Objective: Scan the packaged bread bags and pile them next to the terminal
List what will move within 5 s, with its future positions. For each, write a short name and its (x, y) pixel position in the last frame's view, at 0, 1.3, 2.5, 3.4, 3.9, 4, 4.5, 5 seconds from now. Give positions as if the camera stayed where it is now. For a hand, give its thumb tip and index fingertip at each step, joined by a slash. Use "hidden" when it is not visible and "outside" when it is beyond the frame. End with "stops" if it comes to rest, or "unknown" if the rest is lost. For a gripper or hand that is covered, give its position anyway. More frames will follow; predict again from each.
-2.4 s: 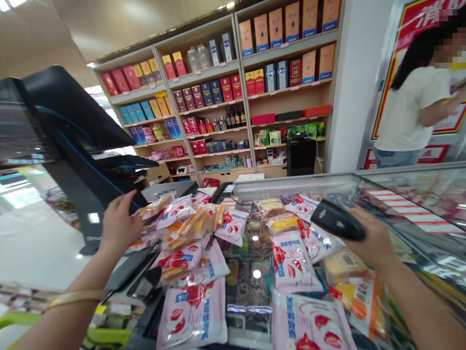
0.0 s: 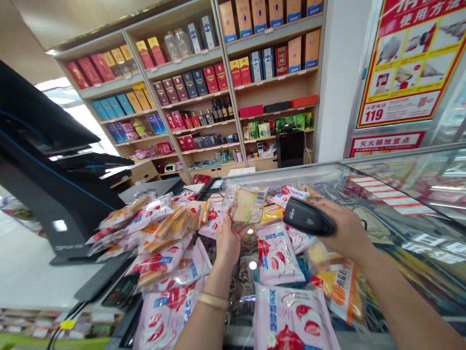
black barcode scanner: (309, 218) (315, 216) (311, 195) (313, 206) (312, 213) (309, 216) (301, 225) (301, 224)
bread bag with yellow-green label: (245, 204) (203, 250) (201, 265) stops
pink bread bag: (293, 319) (293, 319) (307, 329) (278, 291) (241, 218) (241, 218) (218, 218) (218, 219)
left hand: (228, 210)/(232, 204) (188, 279)/(210, 260) outside/(321, 320) (266, 299)/(280, 292) (228, 219)/(240, 213) (228, 220)/(238, 214) (230, 226)/(221, 213) (234, 226)/(228, 215)
right hand: (313, 224)/(307, 216) (316, 223)/(314, 212) (315, 204)/(312, 195) (314, 212)/(315, 206) (310, 219)/(309, 211) (310, 223)/(306, 214) (297, 229)/(295, 223) (298, 229)/(294, 221)

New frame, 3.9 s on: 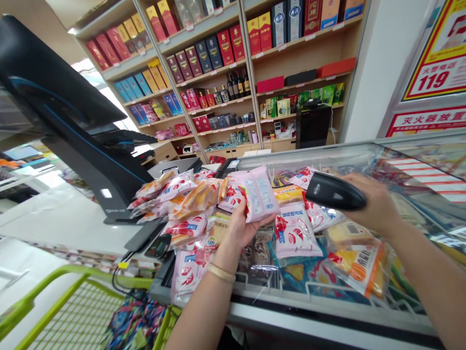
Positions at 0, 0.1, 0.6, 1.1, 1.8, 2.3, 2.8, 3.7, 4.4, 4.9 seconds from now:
black barcode scanner: (335, 193) (332, 195) (322, 203) (322, 202) (331, 190) (331, 186) (332, 184) (334, 191) (322, 204) (327, 199)
pink bread bag: (259, 193) (259, 193) (237, 191) (238, 191) (230, 220) (262, 219) stops
pink bread bag: (295, 232) (295, 232) (295, 232) (295, 232) (295, 232) (295, 232) (299, 231) (257, 193) (263, 203) (258, 194)
left hand: (245, 194)/(257, 190) (245, 195)/(255, 191) (247, 201)/(238, 189) (251, 201)/(245, 191) (211, 205)/(229, 201) (215, 202)/(229, 200) (289, 266)/(299, 223) (249, 195)/(251, 190) (260, 203)/(254, 200) (254, 208)/(256, 194)
right hand: (332, 199)/(332, 190) (331, 202)/(328, 193) (318, 207)/(316, 201) (317, 208)/(314, 199) (328, 198)/(330, 189) (329, 194)/(332, 185) (329, 191)/(335, 186) (330, 196)/(330, 188) (331, 208)/(323, 202) (333, 204)/(325, 197)

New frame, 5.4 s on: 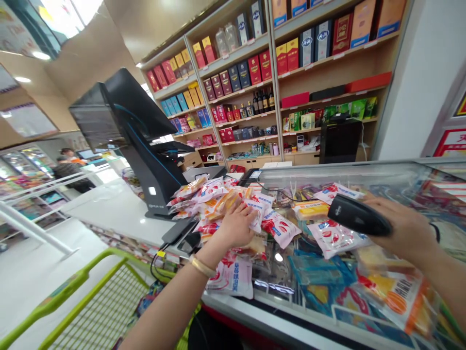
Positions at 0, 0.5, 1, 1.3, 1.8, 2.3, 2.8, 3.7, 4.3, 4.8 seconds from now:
black barcode scanner: (359, 217) (374, 204) (391, 209) (394, 209) (398, 215) (382, 225) (371, 228) (381, 222) (387, 214) (401, 204)
pink bread bag: (336, 236) (336, 236) (354, 228) (344, 219) (303, 192) (303, 208) (300, 205) (258, 206) (254, 210) (251, 210)
left hand: (250, 229)/(258, 213) (293, 226)/(299, 202) (331, 248)/(329, 222) (316, 231)/(324, 217) (309, 209)/(298, 204) (292, 202)/(284, 200) (288, 199)/(282, 199) (255, 204)/(259, 200) (245, 227)/(255, 209) (313, 220)/(313, 199)
right hand: (362, 221)/(356, 212) (371, 210)/(374, 202) (395, 218)/(391, 208) (394, 217)/(394, 206) (396, 220)/(389, 207) (388, 227)/(376, 216) (378, 232)/(366, 219) (387, 226)/(382, 219) (390, 219)/(390, 212) (404, 212)/(407, 207)

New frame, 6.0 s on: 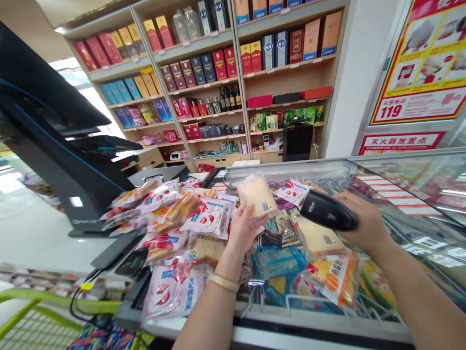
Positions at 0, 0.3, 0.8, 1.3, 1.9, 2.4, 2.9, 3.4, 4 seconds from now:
black barcode scanner: (328, 212) (315, 223) (314, 224) (333, 209) (332, 205) (337, 200) (338, 195) (318, 204) (322, 212)
bread bag with orange label: (257, 195) (258, 199) (261, 200) (236, 190) (207, 218) (214, 222) stops
bread bag with orange label: (320, 237) (320, 237) (320, 237) (320, 237) (320, 237) (320, 237) (319, 232) (317, 228) (265, 195)
left hand: (254, 201)/(254, 198) (257, 203)/(255, 200) (261, 204)/(259, 202) (225, 203)/(232, 185) (187, 230)/(204, 212) (196, 228)/(211, 206) (318, 245)/(296, 221) (312, 232)/(298, 218) (264, 206)/(254, 200)
right hand: (330, 216)/(324, 208) (320, 226)/(312, 218) (319, 229)/(313, 222) (330, 215)/(331, 206) (333, 212)/(334, 204) (338, 207)/(340, 200) (338, 203)/(341, 197) (325, 210)/(323, 203) (326, 217)/(320, 209)

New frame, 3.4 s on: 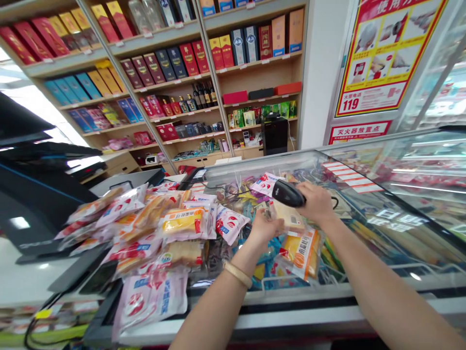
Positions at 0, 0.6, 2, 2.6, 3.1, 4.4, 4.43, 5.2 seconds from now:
black barcode scanner: (288, 194) (289, 201) (296, 197) (303, 186) (299, 186) (287, 202) stops
bread bag with orange label: (287, 216) (236, 192) (173, 206) (186, 207) stops
bread bag with orange label: (301, 250) (301, 250) (301, 250) (301, 250) (304, 245) (235, 204) stops
left hand: (284, 220)/(272, 210) (237, 202)/(229, 197) (175, 219)/(190, 205) (243, 239)/(244, 211) (324, 284)/(311, 236) (238, 208)/(236, 202) stops
right hand: (294, 199)/(292, 193) (292, 205)/(287, 199) (295, 203)/(296, 194) (301, 194)/(304, 187) (301, 193)/(301, 188) (283, 211)/(280, 202) (284, 211)/(280, 201) (285, 208)/(283, 198)

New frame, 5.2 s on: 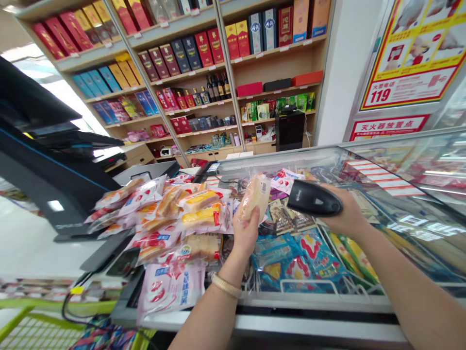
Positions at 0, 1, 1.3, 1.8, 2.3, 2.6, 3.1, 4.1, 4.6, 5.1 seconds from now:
black barcode scanner: (315, 199) (320, 196) (326, 191) (343, 177) (336, 180) (331, 183) (323, 187) (309, 205) (318, 198) (318, 198)
bread bag with orange label: (254, 199) (187, 203) stops
pink bread bag: (284, 181) (284, 181) (284, 181) (292, 178) (291, 176) (275, 170) (253, 183) (251, 199) (258, 193) (181, 199)
left hand: (258, 205)/(254, 196) (179, 220)/(188, 195) (184, 228)/(188, 193) (293, 186)/(286, 170) (289, 188)/(285, 180) (276, 175)/(276, 174) (255, 199)/(245, 192) (248, 201)/(244, 205) (246, 207)/(246, 197) (178, 213)/(185, 195)
right hand: (310, 207)/(307, 196) (317, 205)/(320, 196) (323, 199)/(328, 192) (338, 185)/(347, 185) (332, 187)/(341, 186) (331, 190)/(336, 185) (323, 193)/(323, 187) (316, 210)/(309, 203) (318, 203)/(315, 194) (320, 203)/(318, 196)

